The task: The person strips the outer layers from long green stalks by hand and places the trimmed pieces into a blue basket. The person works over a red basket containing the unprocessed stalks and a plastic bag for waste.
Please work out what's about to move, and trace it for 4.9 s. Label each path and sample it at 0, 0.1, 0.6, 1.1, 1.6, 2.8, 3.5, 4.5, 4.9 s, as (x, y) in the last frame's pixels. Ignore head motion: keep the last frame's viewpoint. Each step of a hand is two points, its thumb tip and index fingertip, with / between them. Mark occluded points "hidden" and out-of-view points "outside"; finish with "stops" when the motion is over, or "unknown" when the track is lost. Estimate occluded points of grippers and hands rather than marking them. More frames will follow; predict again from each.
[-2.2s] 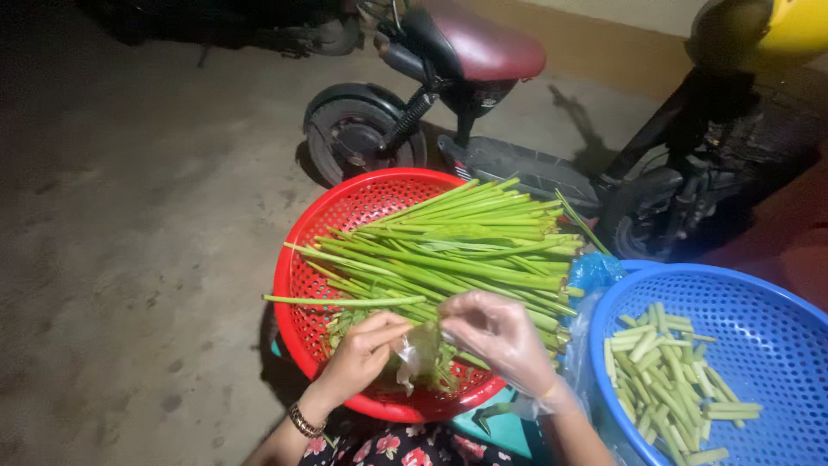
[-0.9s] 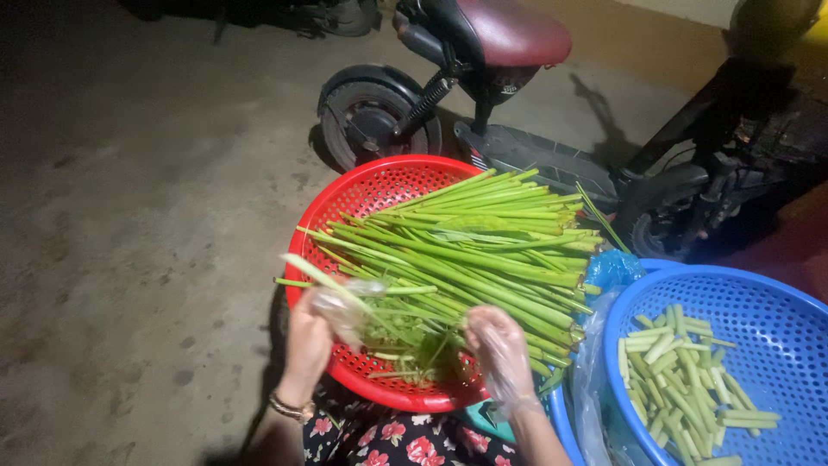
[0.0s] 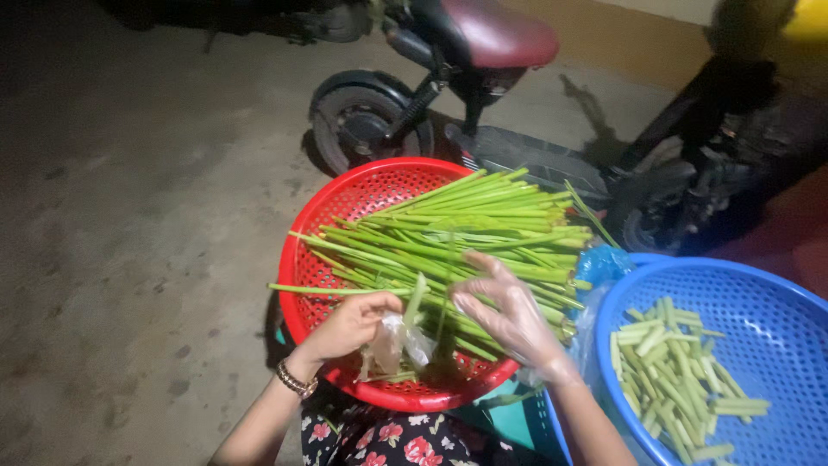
long green stalk: (410, 313) (417, 317) (413, 325) (423, 324) (425, 326) (278, 300) (196, 278) (415, 340) (410, 332)
crumpled clear plastic bag: (395, 346) (401, 349) (388, 336) (411, 352) (423, 338) (292, 311) (176, 282) (399, 363) (400, 360)
left hand: (380, 326)/(402, 313) (389, 330)/(410, 319) (393, 322)/(408, 309) (403, 336)/(407, 323) (401, 333)/(406, 316) (264, 307)/(269, 295) (154, 266)/(162, 255) (388, 348)/(402, 334) (388, 342)/(403, 330)
right hand: (460, 301)/(457, 286) (460, 302)/(452, 282) (459, 303)/(459, 302) (465, 308)/(460, 309) (447, 314)/(441, 312) (416, 327)/(421, 336) (532, 310)/(529, 309) (495, 327)/(485, 308) (558, 293)/(537, 291)

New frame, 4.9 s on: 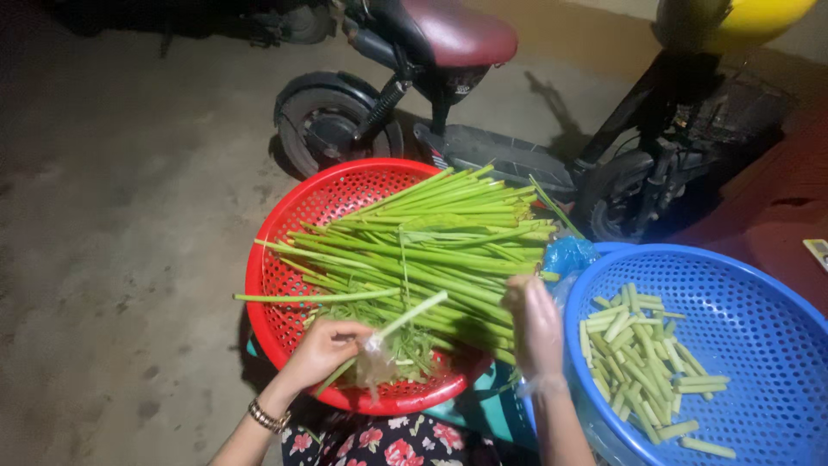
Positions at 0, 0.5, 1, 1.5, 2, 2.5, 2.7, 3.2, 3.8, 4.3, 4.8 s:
long green stalk: (383, 334) (392, 350) (414, 334) (402, 345) (398, 349) (397, 358) (395, 362) (405, 362) (406, 360) (418, 361) (466, 344)
crumpled clear plastic bag: (374, 362) (382, 378) (375, 377) (362, 385) (367, 381) (360, 390) (370, 388) (378, 386) (381, 384) (398, 378) (386, 360)
left hand: (362, 345)/(375, 332) (367, 364)/(381, 353) (362, 360)/(376, 347) (357, 366)/(369, 354) (360, 364)/(373, 356) (356, 371)/(364, 365) (363, 372)/(373, 366) (371, 370)/(383, 363) (376, 366)/(383, 362) (399, 359)/(404, 349) (375, 344)/(381, 333)
right hand: (524, 285)/(504, 285) (452, 348)/(440, 318) (484, 305)/(472, 307) (555, 291)/(543, 293) (444, 356)/(438, 342) (508, 314)/(494, 316) (438, 366)/(425, 352) (442, 353)/(434, 348) (456, 341)/(451, 334) (404, 366)/(404, 363) (484, 323)/(469, 320)

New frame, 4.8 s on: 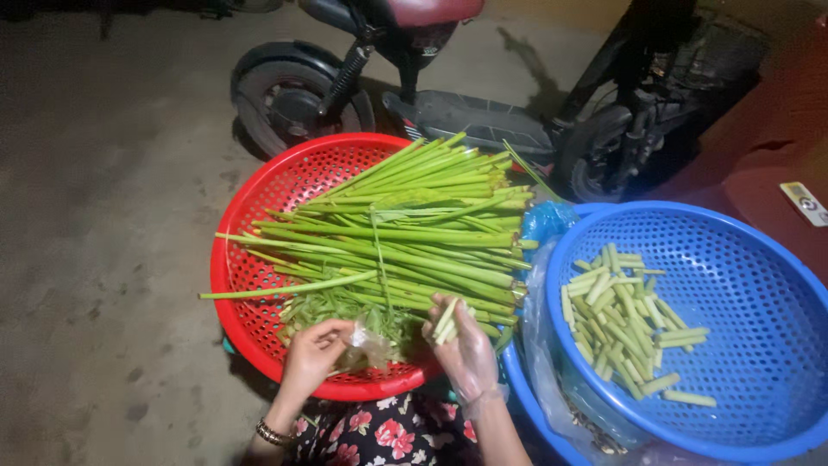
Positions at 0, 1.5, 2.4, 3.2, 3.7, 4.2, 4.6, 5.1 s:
long green stalk: hidden (407, 197) (391, 189) (372, 333) (385, 324) (394, 329) (384, 320) (327, 308)
crumpled clear plastic bag: (366, 347) (315, 345) (296, 339) (358, 345) (369, 333) (388, 333) (376, 333) (321, 312)
left hand: (353, 332)/(359, 320) (309, 331)/(310, 309) (301, 323)/(304, 304) (338, 353)/(339, 333) (354, 341)/(351, 326) (372, 345)/(371, 328) (366, 340)/(366, 324) (322, 321)/(314, 309)
right hand: (462, 301)/(447, 299) (453, 203)/(450, 196) (431, 176)/(431, 170) (392, 333)/(386, 323) (418, 318)/(407, 314) (417, 330)/(410, 317) (406, 309)/(399, 306) (356, 313)/(350, 311)

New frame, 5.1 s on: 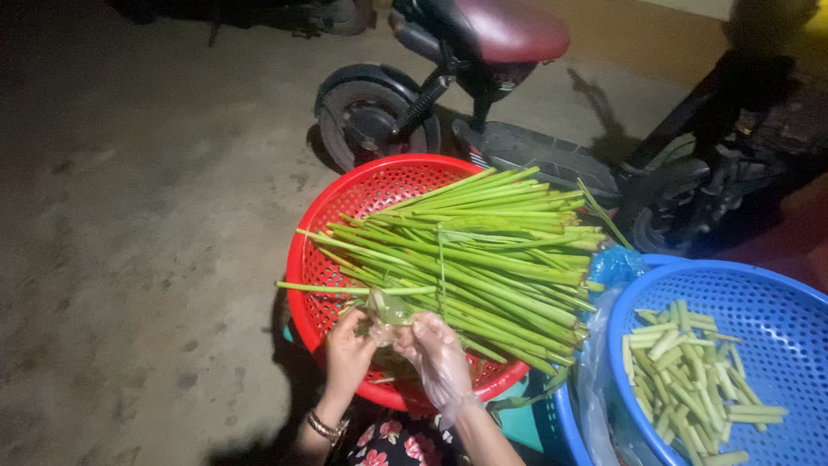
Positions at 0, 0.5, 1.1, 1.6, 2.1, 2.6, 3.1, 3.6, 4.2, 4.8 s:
long green stalk: (392, 315) (308, 297) (378, 299) (435, 324) (359, 302) (236, 278) (442, 337) (445, 336) (442, 333) (431, 329)
crumpled clear plastic bag: (386, 317) (296, 286) (376, 295) (429, 338) (370, 299) (202, 270) (426, 358) (428, 358) (407, 330) (418, 345)
left hand: (385, 326)/(379, 313) (288, 293)/(291, 276) (360, 307)/(363, 304) (411, 337)/(419, 318) (352, 312)/(355, 301) (196, 283)/(190, 269) (401, 346)/(425, 335) (416, 341)/(425, 329) (389, 324)/(397, 311) (397, 342)/(406, 327)
right hand: (418, 324)/(413, 321) (481, 339)/(476, 335) (497, 320)/(492, 314) (452, 307)/(448, 302) (480, 325)/(479, 321) (583, 304)/(583, 300) (465, 329)/(462, 320) (469, 324)/(474, 323) (477, 319)/(480, 318) (457, 316)/(455, 312)

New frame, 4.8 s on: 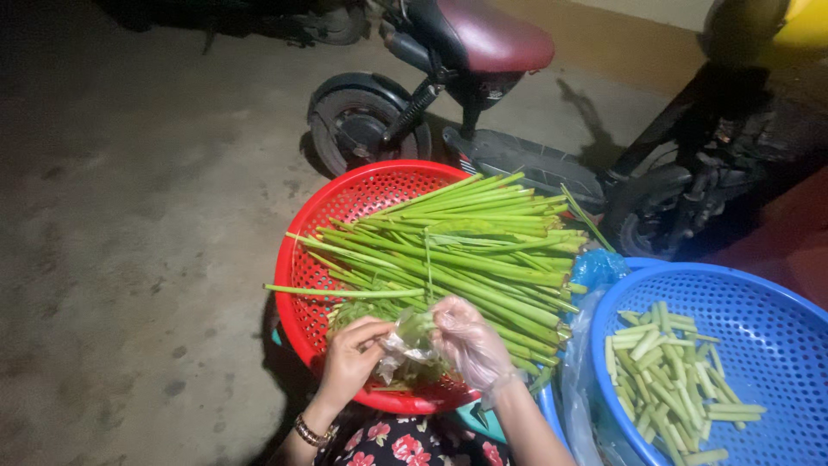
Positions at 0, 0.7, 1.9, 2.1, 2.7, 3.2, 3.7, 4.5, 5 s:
long green stalk: (417, 329) (279, 299) (429, 337) (429, 338) (429, 353) (411, 359) (409, 356) (185, 316) (377, 345)
crumpled clear plastic bag: (404, 346) (273, 289) (423, 360) (418, 373) (404, 383) (403, 390) (399, 391) (220, 332) (373, 371)
left hand: (383, 342)/(392, 327) (244, 289)/(251, 279) (410, 346)/(419, 331) (408, 357)/(419, 342) (391, 368)/(404, 356) (396, 375)/(409, 368) (390, 377)/(405, 370) (197, 337)/(201, 329) (364, 358)/(373, 345)
right hand: (441, 316)/(439, 312) (456, 334)/(454, 328) (459, 341)/(462, 310) (451, 334)/(449, 316) (487, 356)/(482, 343) (581, 300)/(571, 288) (459, 328)/(459, 326) (450, 343)/(448, 326) (501, 343)/(496, 331)

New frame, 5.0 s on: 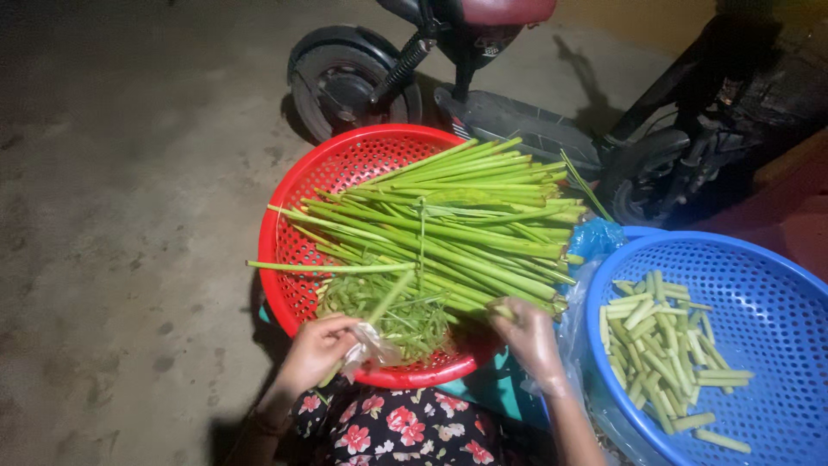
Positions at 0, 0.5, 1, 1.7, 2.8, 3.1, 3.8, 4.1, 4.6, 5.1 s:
long green stalk: (370, 321) (398, 341) (394, 336) (400, 336) (383, 325) (384, 340) (400, 350) (416, 348) (518, 338) hidden
crumpled clear plastic bag: (366, 348) (374, 372) (372, 374) (369, 384) (358, 368) (367, 368) (384, 357) (386, 371) (388, 330) (397, 326)
left hand: (356, 335)/(366, 322) (367, 361)/(380, 352) (364, 357)/(371, 347) (360, 365)/(374, 364) (351, 354)/(355, 343) (355, 360)/(365, 348) (376, 349)/(382, 336) (377, 353)/(387, 343) (369, 316)/(381, 300) (382, 314)/(387, 300)
right hand: (497, 317)/(492, 305) (453, 339)/(431, 316) (485, 297)/(478, 291) (457, 331)/(447, 298) (442, 334)/(429, 313) (433, 347)/(409, 321) (424, 363)/(406, 334) (406, 355)/(402, 344) (523, 330)/(511, 323) (608, 331)/(611, 320)

